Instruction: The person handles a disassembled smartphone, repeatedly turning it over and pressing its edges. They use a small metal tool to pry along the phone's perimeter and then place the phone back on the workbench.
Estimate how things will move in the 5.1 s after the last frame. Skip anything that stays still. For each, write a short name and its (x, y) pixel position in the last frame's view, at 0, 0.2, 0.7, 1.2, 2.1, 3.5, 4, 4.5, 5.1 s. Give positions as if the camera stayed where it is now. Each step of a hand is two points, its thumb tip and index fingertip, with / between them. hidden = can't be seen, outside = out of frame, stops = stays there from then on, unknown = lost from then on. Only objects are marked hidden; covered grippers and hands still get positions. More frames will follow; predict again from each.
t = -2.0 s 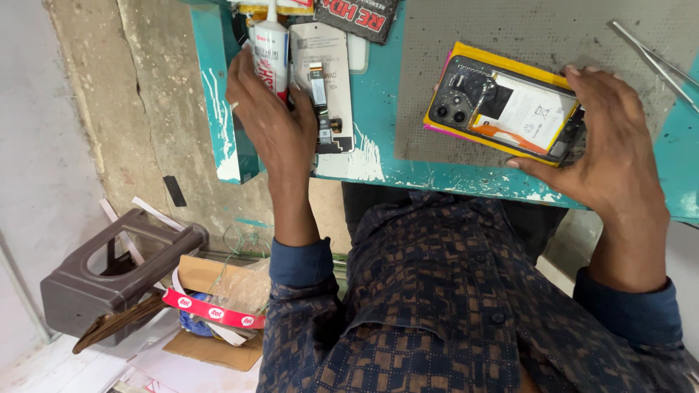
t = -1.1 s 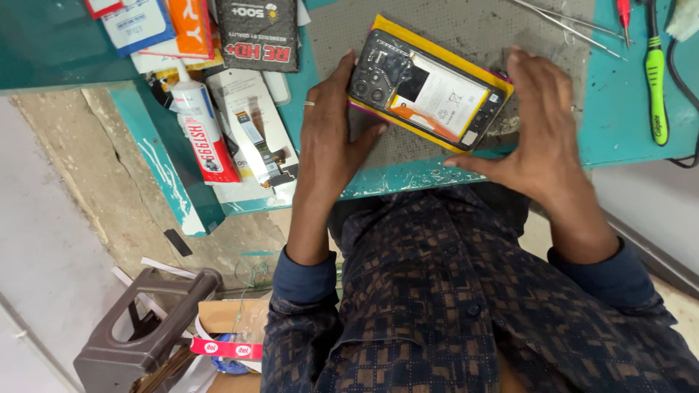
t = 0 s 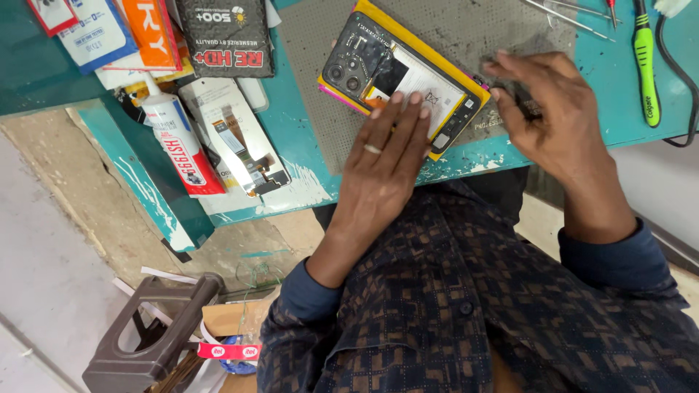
yellow padded packet: (404, 79) (404, 79) (404, 79) (403, 78) (399, 81) (392, 86) stops
left hand: (419, 149)/(423, 109) (424, 141)/(430, 97) (431, 130)/(429, 94) (385, 123)/(333, 75) (361, 119)/(317, 52) (430, 134)/(425, 108) (451, 149)/(430, 108) (398, 170)/(379, 145) (390, 165)/(371, 143)
right hand: (498, 88)/(502, 50) (492, 92)/(489, 51) (525, 58)/(523, 39) (452, 151)/(459, 73) (431, 156)/(453, 77) unknown

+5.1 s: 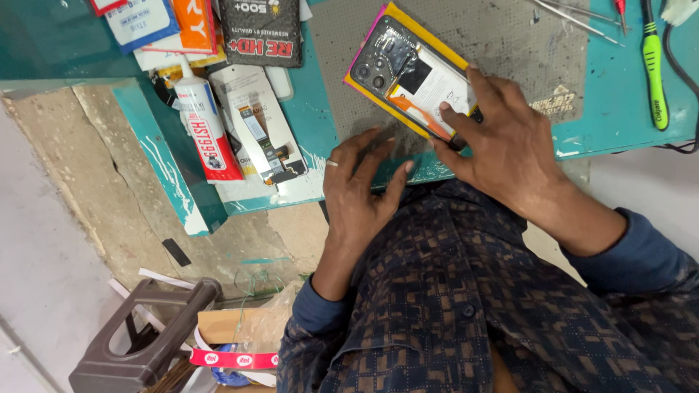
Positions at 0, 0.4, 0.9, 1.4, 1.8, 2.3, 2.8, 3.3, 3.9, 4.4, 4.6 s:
black smartphone with open back: (421, 83) (429, 75) (448, 81) (466, 73) (510, 56) (489, 72) (507, 71) (502, 72) (489, 77) (474, 82) (469, 84)
left hand: (407, 165)/(390, 141) (396, 161)/(380, 142) (478, 126)/(398, 48) (473, 154)/(358, 38) (510, 270)/(511, 153) (413, 185)/(285, 36) (487, 297)/(498, 189) (478, 308)/(481, 195) (494, 258)/(458, 143) (522, 266)/(496, 137) (523, 277)/(508, 150)
right hand: (442, 143)/(447, 109) (448, 142)/(456, 107) (497, 152)/(482, 135) (531, 142)/(477, 120) (602, 111)/(509, 80) (587, 128)/(476, 84) (598, 122)/(483, 92) (592, 126)/(481, 97) (586, 132)/(501, 76) (572, 149)/(481, 77) (567, 158)/(480, 79)

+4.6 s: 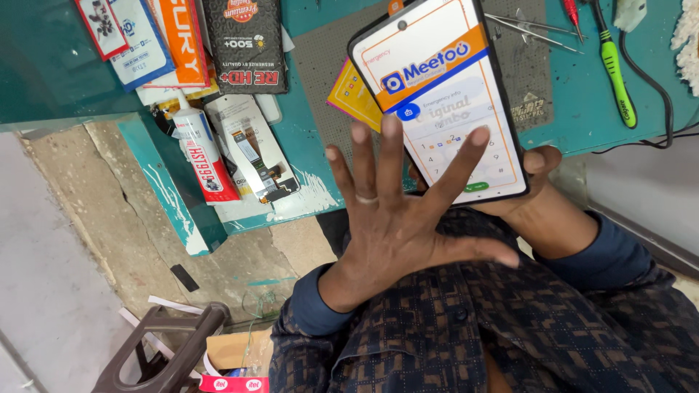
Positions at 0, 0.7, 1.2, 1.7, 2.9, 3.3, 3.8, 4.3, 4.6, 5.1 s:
black smartphone with open back: (442, 98) (442, 94) (453, 89) (461, 81) (439, 91) (437, 92) (473, 67) (462, 73) (441, 109) (432, 120)
left hand: (508, 275)/(479, 156) (512, 281)/(488, 156) (496, 277)/(467, 167) (496, 296)/(482, 183) (530, 241)/(480, 110) (532, 254)/(480, 113) (497, 293)/(494, 183) (473, 255)/(442, 154) (392, 160)/(416, 81) (416, 201)/(440, 153)
right hand: (539, 160)/(454, 93) (543, 151)/(452, 95) (550, 145)/(462, 94) (555, 136)/(458, 100) (529, 118)/(422, 82) (531, 124)/(421, 95) (555, 111)/(460, 87) (553, 113)/(447, 106) (542, 138)/(421, 159) (532, 139)/(415, 166)

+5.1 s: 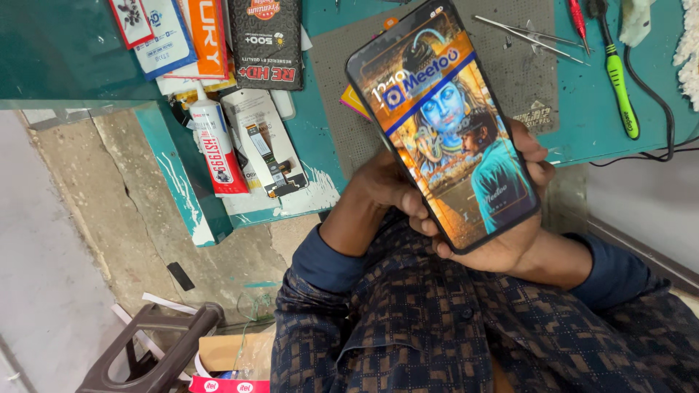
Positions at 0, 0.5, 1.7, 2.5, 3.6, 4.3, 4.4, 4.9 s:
black smartphone with open back: (442, 123) (418, 99) (406, 95) (413, 100) (425, 105) (429, 106) (425, 111) (418, 123)
left hand: (422, 204)/(448, 158) (340, 107)/(451, 73) (454, 128)/(450, 91) (462, 134)/(452, 95) (466, 137)/(465, 103) (423, 126)/(448, 99) (419, 130)/(447, 104) (391, 146)/(435, 139)
right hand: (541, 144)/(425, 167) (588, 129)/(463, 154) (526, 174)/(513, 102) (465, 148)/(478, 142) (469, 142)/(483, 136) (460, 140)/(478, 125) (453, 141)/(473, 125) (444, 135)/(453, 118)

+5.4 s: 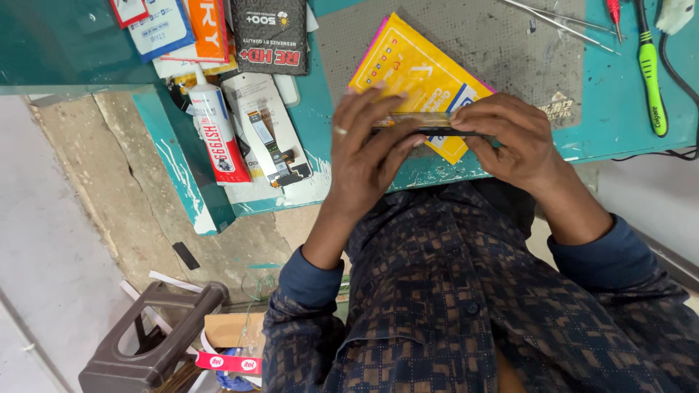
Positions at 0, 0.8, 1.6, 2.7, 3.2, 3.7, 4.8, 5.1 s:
left hand: (418, 147)/(410, 125) (434, 145)/(425, 125) (447, 150)/(440, 128) (429, 146)/(421, 127) (415, 152)/(408, 127) (408, 148)/(405, 130) (425, 138)/(409, 129) (441, 139)/(408, 128)
right hand: (459, 136)/(459, 125) (458, 138)/(458, 126) (449, 141)/(454, 127) (448, 138)/(453, 126) (445, 143)/(452, 129) (446, 140)/(454, 127) (450, 135)/(455, 122) (446, 134)/(452, 121)

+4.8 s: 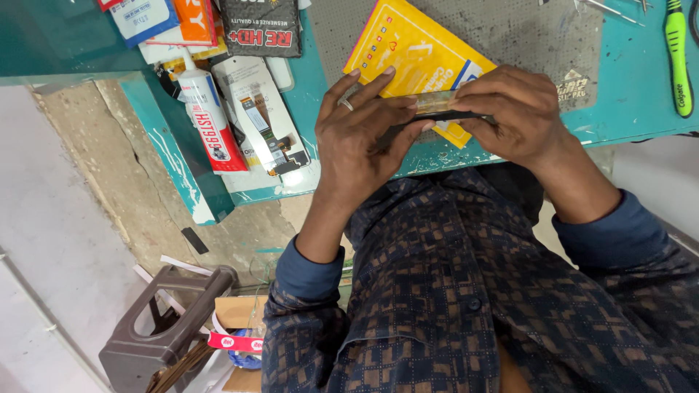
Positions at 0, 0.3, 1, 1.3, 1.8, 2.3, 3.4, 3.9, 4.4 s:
black smartphone with open back: (435, 108) (434, 106) (435, 105) (433, 105) (438, 99) (477, 132) (451, 152) (428, 127) (407, 124)
left hand: (427, 123)/(411, 114) (445, 123)/(410, 113) (417, 120)/(402, 110) (418, 119)/(404, 108) (420, 111)/(402, 101) (460, 185)/(433, 167) (467, 222)/(418, 75) (462, 193)/(404, 51) (425, 198)/(393, 36)
right hand: (455, 119)/(461, 104) (450, 117)/(457, 103) (446, 120)/(454, 103) (444, 118)/(456, 104) (457, 104)/(472, 70) (511, 166)/(531, 119) (528, 188)/(535, 179) (486, 176)/(513, 157) (503, 290)/(478, 170)

